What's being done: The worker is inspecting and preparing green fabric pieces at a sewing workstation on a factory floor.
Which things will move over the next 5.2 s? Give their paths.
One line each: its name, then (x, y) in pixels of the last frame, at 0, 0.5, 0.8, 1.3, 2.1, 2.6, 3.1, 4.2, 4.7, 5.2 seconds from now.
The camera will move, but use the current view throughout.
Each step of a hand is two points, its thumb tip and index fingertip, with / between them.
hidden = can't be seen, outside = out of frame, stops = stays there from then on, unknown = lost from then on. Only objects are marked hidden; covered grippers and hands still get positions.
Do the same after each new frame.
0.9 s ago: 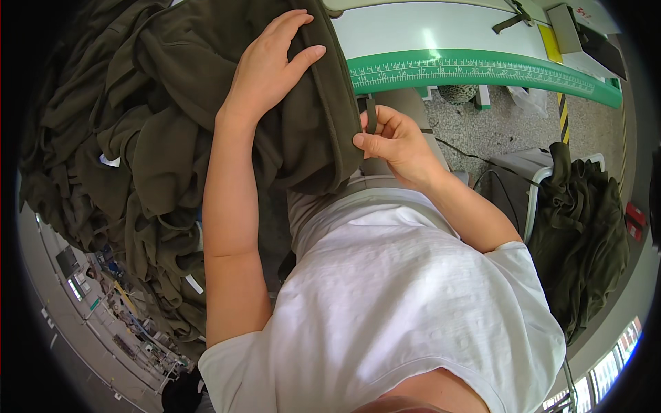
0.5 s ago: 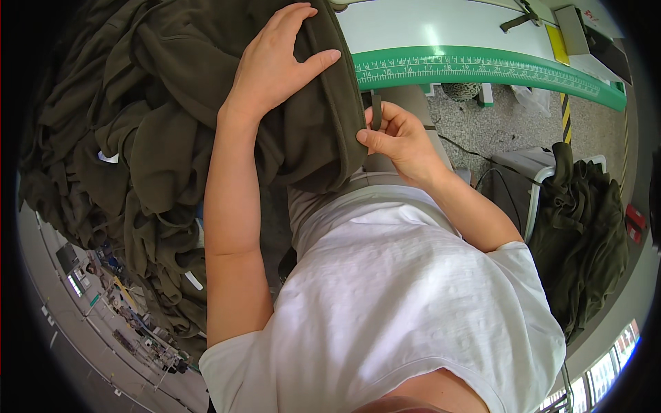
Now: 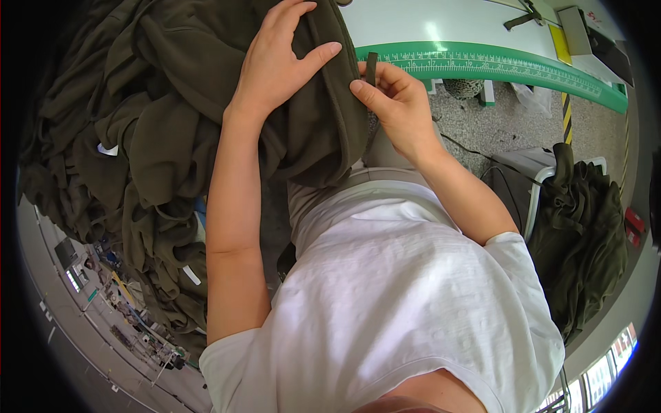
olive green fleece garment: (284, 93) (258, 89) (259, 91) (261, 97) (264, 97) (260, 95) (259, 86) (259, 85) (253, 70) (159, 141)
narrow dark green fabric strip: (371, 69) (381, 74) (412, 90) hidden hidden hidden hidden hidden hidden (436, 143)
left hand: (338, 41)/(318, 4) (346, 78)/(313, 37) (346, 84)/(327, 47) (353, 85)/(328, 46) (354, 89)/(316, 42) (352, 91)/(308, 43) (354, 94)/(306, 47) (355, 88)/(309, 46) (357, 84)/(324, 44) (114, 159)/(105, 144)
right hand: (354, 89)/(353, 74) (370, 90)/(363, 80) (410, 90)/(403, 82) (364, 113)/(370, 113) (366, 94)/(372, 97) (365, 92)/(372, 97) (361, 100)/(368, 96) (361, 101)/(365, 96) (372, 114)/(367, 116) (433, 86)/(435, 92)

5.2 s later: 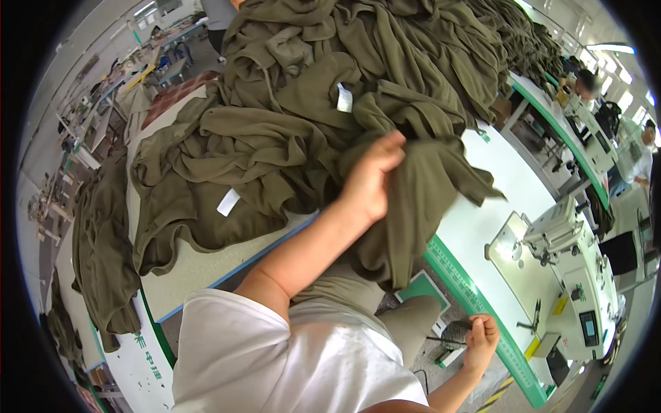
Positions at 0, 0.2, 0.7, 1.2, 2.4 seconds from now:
olive green fleece garment: (418, 196) (402, 180) (374, 157) (300, 161) (292, 166)
narrow dark green fabric strip: (450, 341) (460, 342) (437, 293) (372, 241) (282, 186)
left hand: (400, 152)/(402, 136) (349, 118)/(352, 101) (310, 80)/(313, 63) (220, 99)/(210, 82) (262, 145)/(265, 139)
right hand: (478, 318)/(474, 321) (505, 323)/(500, 325) (454, 266)/(451, 261) (364, 181)/(366, 179) (272, 154)/(274, 156)

